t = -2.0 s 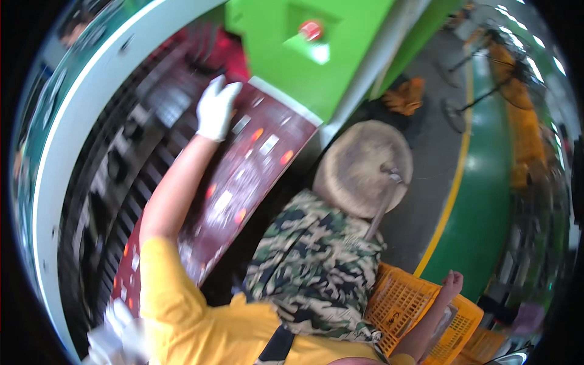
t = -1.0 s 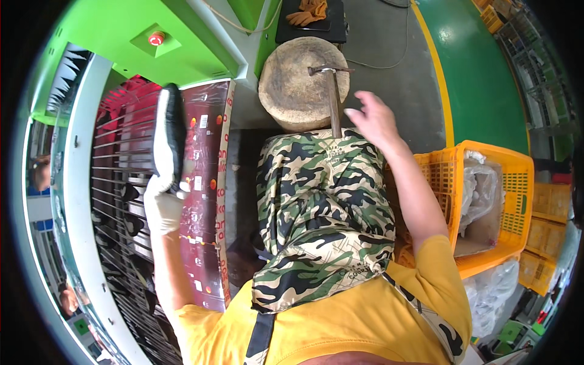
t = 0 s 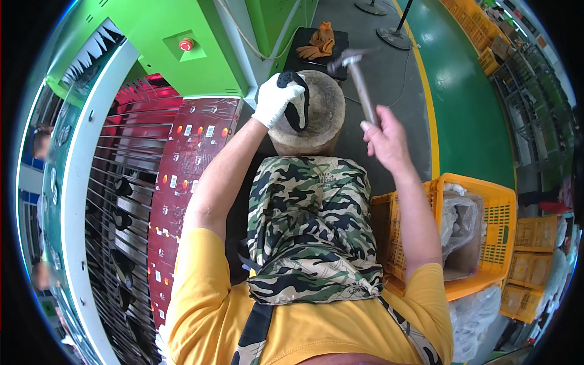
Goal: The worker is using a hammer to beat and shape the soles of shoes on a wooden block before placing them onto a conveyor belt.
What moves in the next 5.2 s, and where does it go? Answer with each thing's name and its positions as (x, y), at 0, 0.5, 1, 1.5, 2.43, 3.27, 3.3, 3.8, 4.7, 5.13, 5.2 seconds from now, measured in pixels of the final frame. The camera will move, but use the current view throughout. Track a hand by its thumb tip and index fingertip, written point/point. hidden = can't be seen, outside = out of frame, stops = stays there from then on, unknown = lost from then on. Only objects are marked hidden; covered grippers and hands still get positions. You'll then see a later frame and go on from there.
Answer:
hammer with wooden handle: (360, 86) (324, 68) (340, 94) (385, 42) (391, 32) (334, 98) (351, 81) (356, 95) (353, 107) (321, 143) (325, 141)
black shoe with white sole: (296, 100) (298, 96) (300, 91) (302, 166) (302, 172) (301, 174) (301, 173) (301, 174) (279, 114) (285, 119) (285, 121)
left hand: (300, 90)/(297, 82) (305, 85)/(300, 78) (308, 99)/(294, 77) (304, 157)/(309, 158) (302, 162)/(308, 161) (304, 163)/(308, 162) (303, 163)/(308, 162) (303, 164)/(308, 164) (290, 123)/(281, 108) (272, 135)/(278, 121) (266, 129)/(275, 123)
right hand: (364, 124)/(367, 112) (343, 113)/(347, 84) (347, 126)/(355, 107) (387, 69)/(395, 54) (392, 66)/(396, 66) (370, 116)/(375, 121) (367, 122)/(373, 127) (359, 142)/(368, 144) (353, 142)/(360, 142) (339, 170)/(342, 162) (344, 167)/(348, 161)

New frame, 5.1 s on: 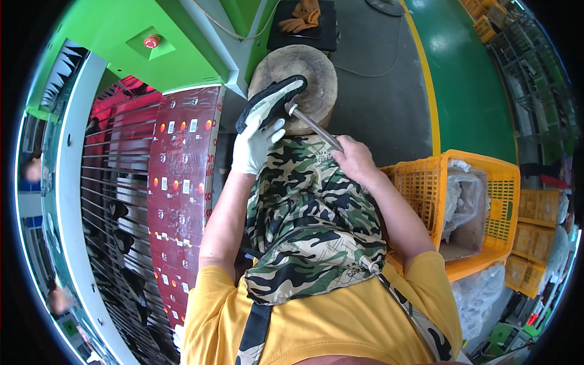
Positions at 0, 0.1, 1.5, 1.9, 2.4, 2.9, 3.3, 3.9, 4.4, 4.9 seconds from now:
hammer with wooden handle: (312, 125) (317, 122) (326, 95) (364, 72) (321, 96) (321, 87) (336, 65) (311, 102) (357, 70) (336, 109)
black shoe with white sole: (271, 102) (271, 104) (284, 128) (282, 129) (275, 127) (273, 118) (275, 116) (271, 119) (274, 111) (246, 138)
left hand: (258, 121)/(265, 105) (252, 115)/(261, 106) (278, 148)/(285, 146) (278, 146)/(283, 143) (270, 143)/(275, 139) (267, 137)/(273, 131) (269, 132)/(275, 126) (266, 127)/(273, 123) (268, 126)/(274, 119) (245, 152)/(252, 142)
right hand: (335, 150)/(337, 141) (340, 146)/(343, 139) (342, 131)/(356, 129) (351, 113)/(361, 112) (340, 131)/(350, 127) (332, 125)/(343, 125) (338, 112)/(351, 112) (330, 134)/(342, 132) (339, 120)/(352, 124) (339, 141)/(345, 142)

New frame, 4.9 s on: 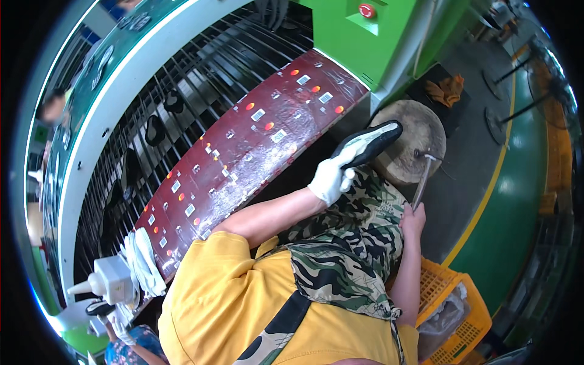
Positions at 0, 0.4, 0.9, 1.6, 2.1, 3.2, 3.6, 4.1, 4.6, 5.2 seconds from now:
hammer with wooden handle: (423, 180) (426, 183) (425, 183) (421, 192) (419, 187) (495, 152) (481, 139) (456, 130) (452, 166) (506, 156)
black shoe with white sole: (365, 145) (243, 86) (217, 83) stops
black shoe with white sole: hidden hidden hidden (270, 19) (299, 66) (418, 121) (420, 122) (421, 121) (415, 113) (372, 185)
left hand: (352, 153)/(360, 151) (240, 91)/(255, 91) (265, 61)/(276, 66) (284, 30)/(283, 32) (280, 85)/(288, 91) (428, 124)/(427, 105) (429, 123)/(429, 108) (431, 125)/(430, 112) (416, 126)/(415, 104) (381, 174)/(383, 179)
right hand: (407, 204)/(409, 208) (409, 204)/(411, 208) (408, 205)/(410, 209) (400, 212)/(402, 213) (402, 206)/(401, 210) (474, 189)/(476, 195) (459, 173)/(469, 176) (456, 172)/(467, 167) (431, 192)/(438, 195) (490, 174)/(491, 173)

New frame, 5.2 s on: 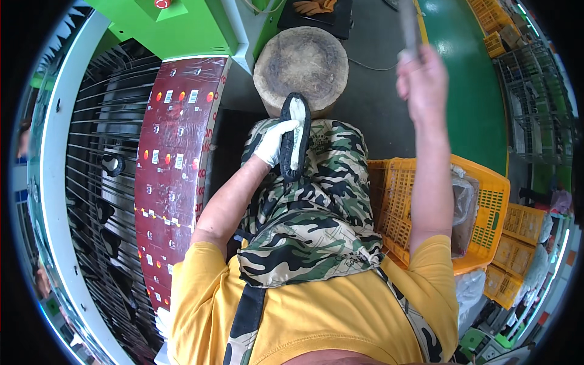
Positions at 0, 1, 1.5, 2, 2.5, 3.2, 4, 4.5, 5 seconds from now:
hammer with wooden handle: (409, 23) (461, 22) (477, 37) (480, 45) (336, 89) (321, 92) (373, 76) (318, 88) (342, 77)
black shoe with white sole: (294, 136) (290, 134) (290, 135) (291, 136) (293, 135) (264, 95) (281, 113) (276, 109) (281, 105)
left hand: (295, 121)/(302, 123) (294, 120)/(300, 123) (294, 120)/(300, 123) (294, 120)/(299, 124) (296, 120)/(301, 121) (275, 112)/(269, 91) (268, 135)/(273, 125) (266, 132)/(271, 122) (273, 130)/(274, 119)
right hand: (401, 51)/(404, 50) (433, 37)/(433, 36) (427, 61)/(430, 59) (436, 53)/(439, 59) (345, 123)/(355, 119) (331, 132)/(341, 128) (357, 109)/(368, 107) (333, 117)/(345, 112) (336, 117)/(347, 115)

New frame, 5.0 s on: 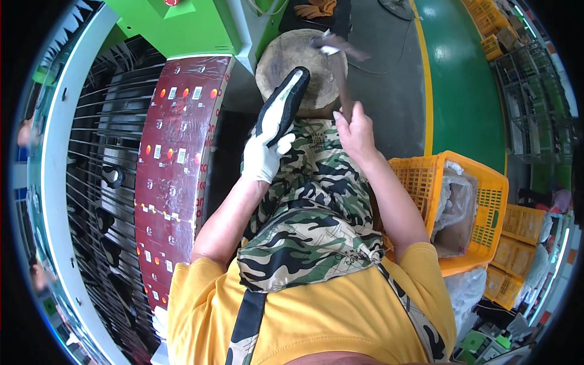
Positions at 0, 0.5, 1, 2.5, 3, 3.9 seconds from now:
hammer with wooden handle: (340, 78) (323, 83) (336, 78) (343, 100) stops
black shoe with white sole: (282, 106) (284, 99) (285, 97) (114, 139) stops
black shoe with white sole: hidden hidden hidden hidden (115, 78) (203, 100)
left hand: (273, 129)/(275, 119) (279, 118)/(283, 110) (277, 115)/(283, 108) (138, 78)/(151, 80) (132, 64)/(134, 61) (183, 135)/(196, 128)
right hand: (335, 116)/(346, 114) (333, 122)/(344, 123) (334, 121)/(344, 125) (338, 129)/(340, 129) (330, 135)/(333, 134) (335, 127)/(334, 125)

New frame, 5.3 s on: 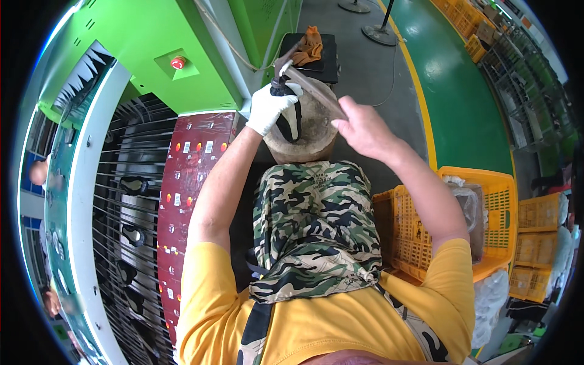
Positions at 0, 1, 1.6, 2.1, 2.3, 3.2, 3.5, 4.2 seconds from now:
hammer with wooden handle: (310, 89) (336, 139) (322, 135) (337, 115) (408, 55) (392, 55) (333, 122) (326, 128)
black shoe with white sole: (287, 111) (295, 164) (300, 175) stops
left hand: (292, 101)/(292, 92) (296, 161)/(301, 155) (299, 163)/(308, 166) stops
right hand: (334, 122)/(342, 109) (342, 165)/(346, 162) (338, 151)/(345, 147) (343, 135)/(349, 132) (385, 79)/(390, 77) (371, 81)/(376, 80) (347, 146)/(354, 143) (341, 153)/(349, 148)

